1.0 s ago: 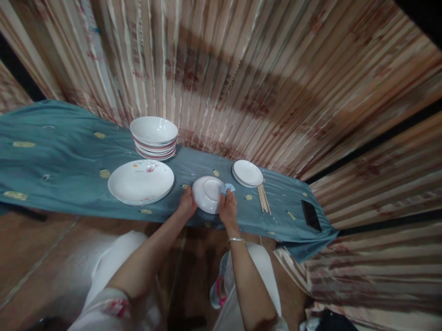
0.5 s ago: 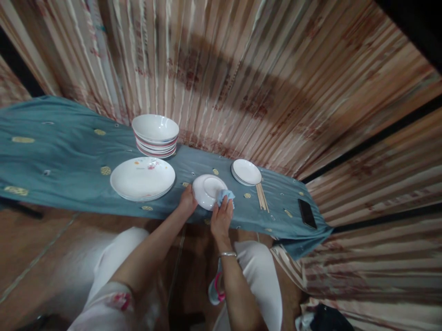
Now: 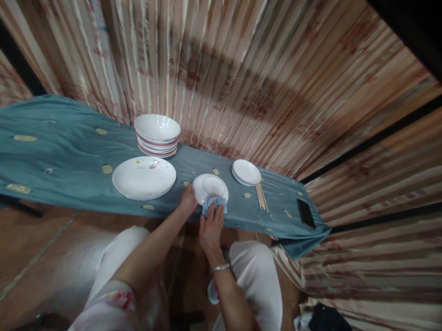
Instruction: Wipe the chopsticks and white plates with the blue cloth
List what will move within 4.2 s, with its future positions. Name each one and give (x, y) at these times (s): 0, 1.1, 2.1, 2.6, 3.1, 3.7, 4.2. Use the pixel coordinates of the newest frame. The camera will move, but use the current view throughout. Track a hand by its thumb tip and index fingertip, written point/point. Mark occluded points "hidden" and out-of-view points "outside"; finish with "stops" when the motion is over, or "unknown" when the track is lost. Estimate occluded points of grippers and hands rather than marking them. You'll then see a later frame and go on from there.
plain white plate: (210, 191) (210, 190) (222, 176) (214, 188) stops
light blue cloth: (214, 204) (195, 184) (232, 177) (237, 178) (229, 183) (217, 177) (202, 174)
left hand: (194, 180)/(197, 180) (190, 183)/(198, 182) (220, 190)/(220, 185) (209, 206)/(218, 205) (204, 198)/(194, 182) (202, 199)/(199, 184) (203, 199)/(198, 183)
right hand: (204, 216)/(212, 203) (197, 194)/(191, 187) (233, 180)/(231, 174) (239, 184)/(236, 178) (232, 185)/(230, 182) (221, 180)/(219, 174) (204, 182)/(202, 172)

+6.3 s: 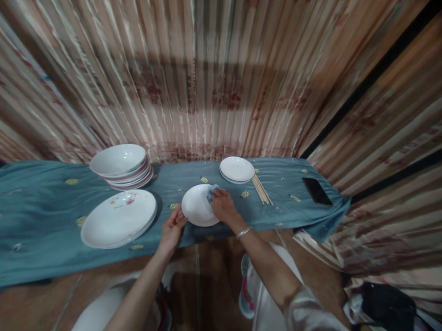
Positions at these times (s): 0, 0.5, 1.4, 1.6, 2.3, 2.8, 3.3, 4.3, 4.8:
light blue cloth: (211, 193) (198, 195) (191, 212) (195, 216) (206, 204) (194, 202) (188, 209) (215, 209) (212, 193)
right hand: (212, 201)/(212, 200) (199, 201)/(197, 191) (195, 219)/(191, 223) (201, 219)/(200, 225) (209, 206)/(206, 210) (198, 208)/(192, 205) (193, 215)/(187, 218) (216, 208)/(220, 209) (213, 199)/(213, 200)

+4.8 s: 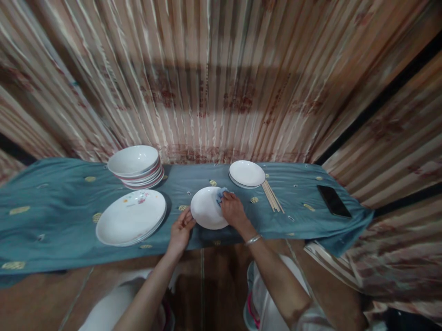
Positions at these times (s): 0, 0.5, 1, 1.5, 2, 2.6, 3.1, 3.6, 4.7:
plain white plate: (212, 208) (213, 205) (214, 206) (213, 207) (217, 208) (217, 207) (230, 191) (247, 175) (248, 173)
light blue cloth: (221, 197) (207, 192) (194, 200) (201, 222) (236, 208) (243, 230) (254, 215) (261, 198) (252, 198)
left hand: (198, 218)/(192, 207) (196, 219)/(192, 207) (197, 220)/(193, 207) (194, 218)/(192, 210) (201, 216)/(197, 210) (205, 216)/(200, 210) (218, 201)/(212, 196) (236, 180)/(233, 179) (238, 187)/(232, 180)
right hand: (222, 203)/(221, 203) (208, 201)/(207, 190) (195, 210)/(190, 200) (208, 224)/(198, 222) (242, 210)/(235, 209) (237, 215)/(238, 221) (256, 198)/(249, 199) (265, 185)/(260, 181) (256, 185)/(252, 183)

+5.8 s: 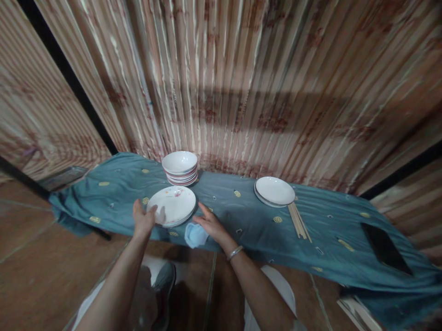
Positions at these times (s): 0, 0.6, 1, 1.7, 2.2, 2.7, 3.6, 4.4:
light blue cloth: (195, 234) (192, 232) (197, 238) (260, 217) (243, 219) (236, 206) (217, 209) (235, 228)
white plate with flower pattern: (171, 204) (172, 205) (174, 207) (231, 217) (235, 214) stops
left hand: (156, 203)/(140, 197) (157, 214)/(153, 204) (158, 217)/(149, 202) (221, 224)/(211, 207) (221, 218)/(215, 204) stops
right hand: (192, 217)/(196, 202) (187, 215)/(193, 199) (195, 220)/(200, 202) (266, 207)/(264, 203) (247, 224)/(245, 227) (237, 210)/(239, 199) (219, 218)/(212, 210) (239, 229)/(232, 231)

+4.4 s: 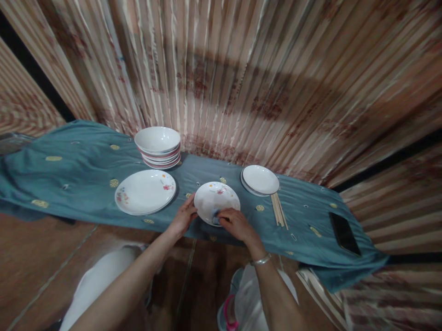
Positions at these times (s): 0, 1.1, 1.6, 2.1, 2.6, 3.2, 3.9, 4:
light blue cloth: (217, 217) (224, 188) (212, 187) (199, 196) (206, 214) (229, 205) stops
right hand: (221, 218)/(214, 220) (222, 195)/(221, 187) (210, 197)/(208, 185) (199, 207)/(193, 197) (207, 216)/(199, 214) (230, 211)/(227, 212) (230, 211)/(231, 200) (228, 210)/(230, 198)

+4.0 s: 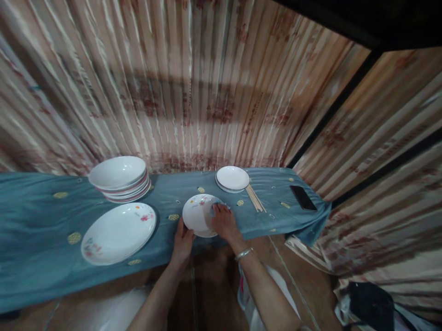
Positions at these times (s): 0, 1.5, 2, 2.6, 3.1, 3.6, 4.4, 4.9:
light blue cloth: (213, 211) (185, 218) (195, 234) (212, 226) (213, 211) (202, 207) (195, 231) (209, 227)
right hand: (214, 217)/(212, 206) (190, 221)/(181, 220) (197, 234)/(188, 233) (218, 228)/(210, 226) (218, 212)/(212, 212) (204, 210)/(198, 205) (203, 231)/(192, 232) (216, 232)/(207, 232)

